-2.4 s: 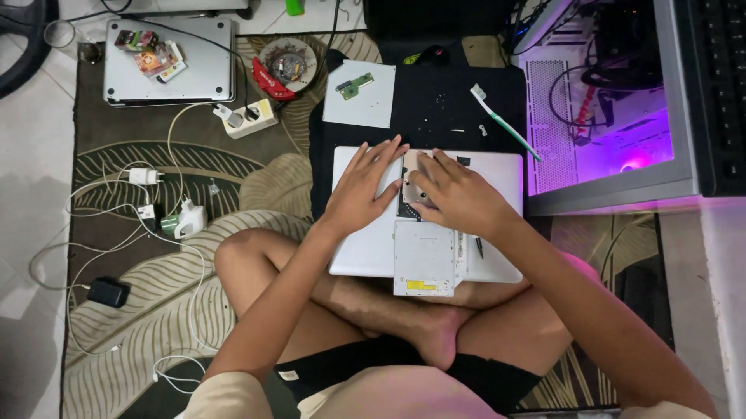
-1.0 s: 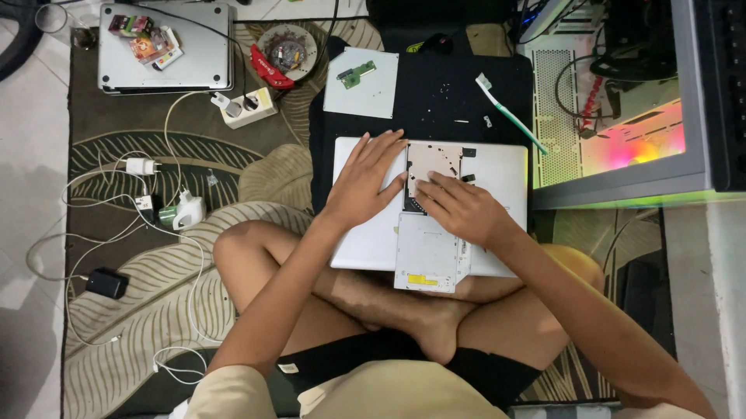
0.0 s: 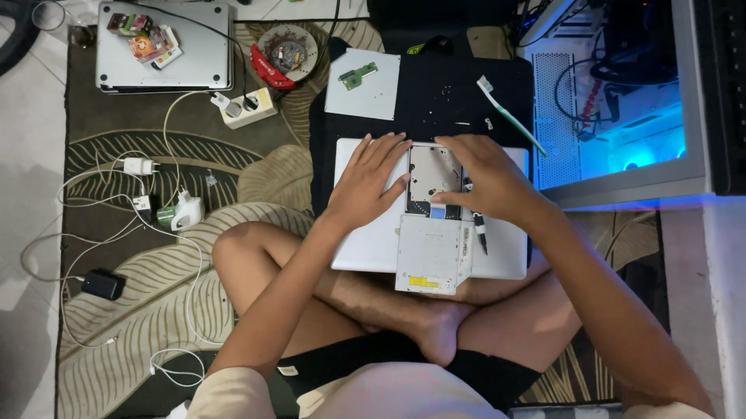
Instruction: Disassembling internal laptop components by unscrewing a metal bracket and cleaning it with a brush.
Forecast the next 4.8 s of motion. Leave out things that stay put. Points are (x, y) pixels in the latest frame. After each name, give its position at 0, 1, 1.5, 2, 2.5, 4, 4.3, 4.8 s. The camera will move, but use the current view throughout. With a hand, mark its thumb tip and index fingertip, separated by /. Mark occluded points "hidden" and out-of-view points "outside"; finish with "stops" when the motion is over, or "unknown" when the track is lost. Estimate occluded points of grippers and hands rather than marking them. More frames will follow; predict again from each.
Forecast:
right hand: (439, 201)/(439, 140) (442, 208)/(434, 144) (441, 207)/(436, 147) (442, 206)/(437, 145) (442, 207)/(436, 147) (464, 167)/(464, 153) (437, 205)/(433, 174) (435, 205)/(434, 198)

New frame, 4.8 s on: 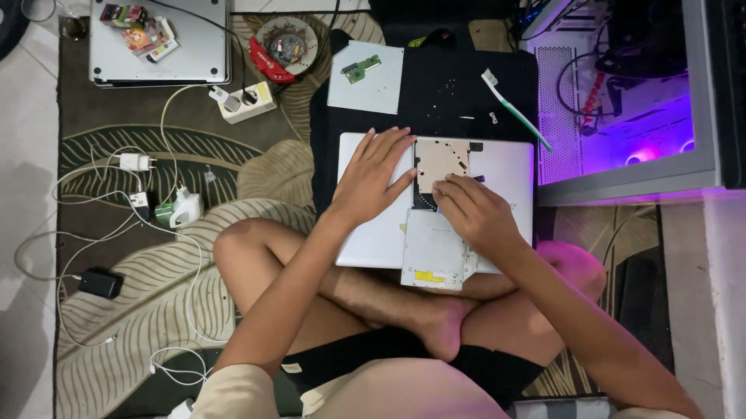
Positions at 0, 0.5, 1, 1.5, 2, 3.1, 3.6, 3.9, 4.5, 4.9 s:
perforated silver metal plate: (442, 166) (442, 166) (442, 166) (444, 159) (439, 156) (417, 213) (425, 212) (436, 221) (393, 236) (372, 269)
left hand: (416, 170)/(413, 137) (413, 171)/(411, 165) (425, 167)/(417, 165) (424, 163)/(417, 164) (427, 163)/(415, 164) (428, 207)/(392, 146) (382, 180)/(420, 169) (392, 182)/(428, 170) (350, 198)/(379, 194) (331, 235)/(363, 225)
right hand: (439, 200)/(438, 193) (440, 190)/(438, 191) (433, 188)/(441, 178) (440, 179)/(472, 157) (457, 158)/(468, 151) (417, 248)/(424, 213) unknown

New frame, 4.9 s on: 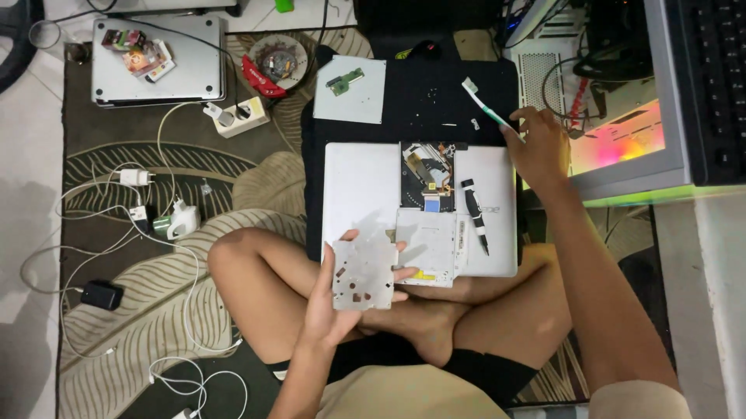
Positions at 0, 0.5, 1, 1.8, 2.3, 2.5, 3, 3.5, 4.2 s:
perforated silver metal plate: (364, 274) (388, 234) (415, 244) (394, 229) (390, 229) (395, 226) (408, 235) (399, 235) (410, 242)
green and white toothbrush: (494, 114) (433, 265) (452, 263) (412, 291) (428, 288) (416, 290) (416, 265) (443, 251) (449, 238)
left hand: (323, 242)/(354, 231) (348, 209)/(396, 185) (376, 214)/(428, 189) (345, 211)/(399, 182) (345, 205)/(396, 180) (349, 201)/(403, 178) (352, 211)/(426, 188) (352, 214)/(413, 186) (372, 228)/(416, 191)
right hand: (504, 130)/(513, 125) (453, 279)/(462, 260) (453, 291)/(457, 268) (440, 315)/(435, 301) (444, 313)/(443, 295) (435, 311)/(437, 290) (436, 287)/(434, 265) (454, 285)/(450, 262) (455, 266)/(460, 245)

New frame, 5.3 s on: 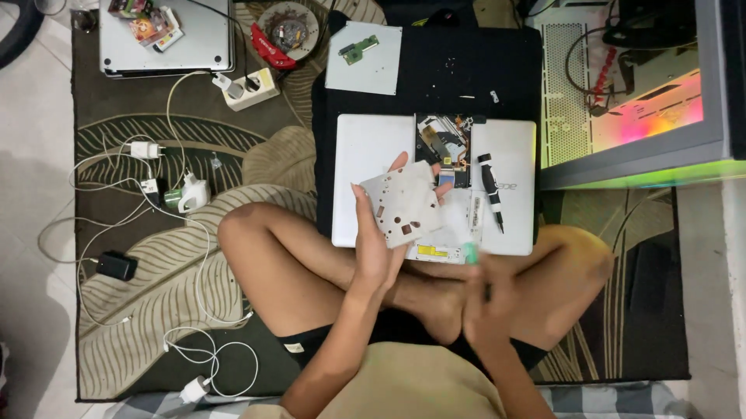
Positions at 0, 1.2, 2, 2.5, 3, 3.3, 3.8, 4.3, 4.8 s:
perforated silver metal plate: (402, 205) (412, 231) (397, 221) (385, 208) (385, 204) (405, 220) (411, 225) (415, 230) (416, 232)
green and white toothbrush: (471, 250) (469, 232) (450, 241) (439, 266) (483, 245) (439, 270) (440, 251) (450, 232) (478, 214)
left hand: (356, 186)/(409, 156) (363, 206)/(430, 173) (342, 189)/(405, 156) (331, 180)/(381, 165) (333, 176)/(379, 159) (343, 175)/(426, 159) (353, 177)/(438, 172) (370, 177)/(441, 178) (406, 190)/(440, 180)
right hand: (468, 278)/(471, 257) (467, 274)/(467, 248) (458, 282)/(454, 258) (455, 287)/(451, 279) (481, 274)/(484, 255) (477, 282)/(483, 274) (474, 266)/(457, 245) (462, 257)/(458, 243) (496, 236)/(485, 213)

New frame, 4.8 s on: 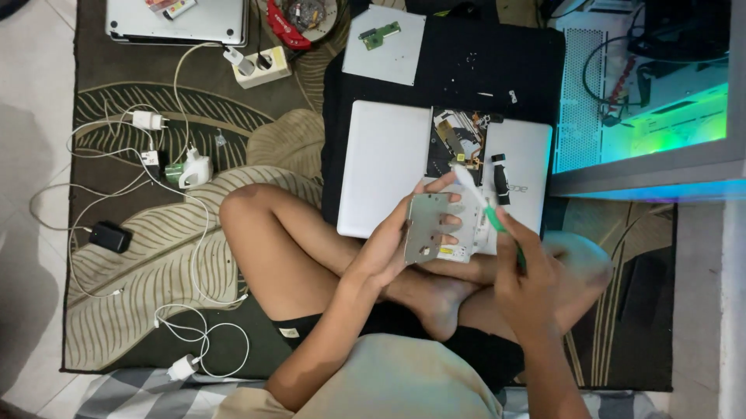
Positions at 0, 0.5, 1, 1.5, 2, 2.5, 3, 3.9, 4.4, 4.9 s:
perforated silver metal plate: (425, 227) (410, 217) (427, 222) (422, 219) (425, 220) (412, 212) (400, 198) (407, 203) (420, 217) (409, 210)
green and white toothbrush: (491, 214) (461, 248) (462, 225) (450, 230) (468, 218) (451, 237) (442, 262) (457, 243) (462, 219) (464, 222)
left hand: (420, 184)/(453, 177) (381, 182)/(410, 181) (382, 185)/(437, 166) (374, 187)/(439, 161) (373, 189)/(437, 164) (353, 188)/(424, 153) (338, 172)/(407, 140) (337, 174)/(415, 152) (355, 173)/(444, 161) (353, 173)/(428, 155)
right hand: (507, 238)/(499, 214) (476, 278)/(477, 247) (476, 265)/(471, 229) (458, 263)/(458, 235) (477, 259)/(480, 227) (463, 271)/(464, 242) (460, 284)/(455, 259) (464, 285)/(463, 269) (469, 273)/(462, 239) (475, 265)/(471, 234)

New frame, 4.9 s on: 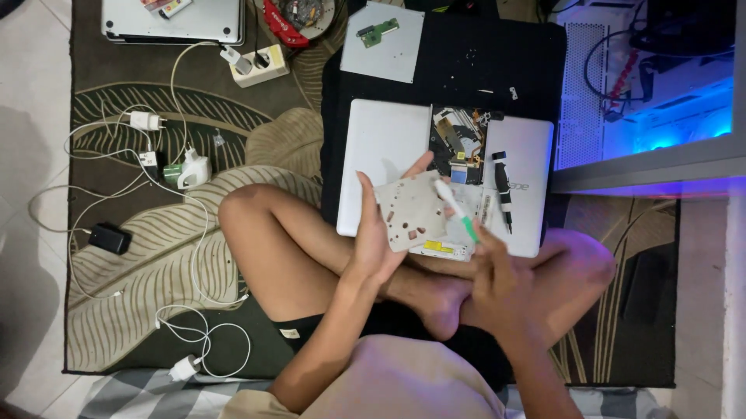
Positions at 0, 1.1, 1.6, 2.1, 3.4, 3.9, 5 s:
perforated silver metal plate: (411, 211) (420, 215) (408, 221) (403, 228) (383, 189) (391, 97) (402, 43)
green and white toothbrush: (466, 222) (424, 252) (494, 245) (465, 268) (548, 71) (545, 67) (549, 64)
left hand: (355, 173)/(430, 155) (365, 175)/(437, 159) (393, 188)/(413, 184) (402, 188)/(413, 199) (368, 182)/(371, 172) (385, 98)/(376, 80) (401, 86)/(402, 62)
right hand: (477, 265)/(474, 234) (449, 278)/(440, 244) (507, 269)/(502, 244) (492, 283)/(482, 263) (553, 76)/(556, 81) (543, 81)/(553, 86) (551, 80)/(559, 80)

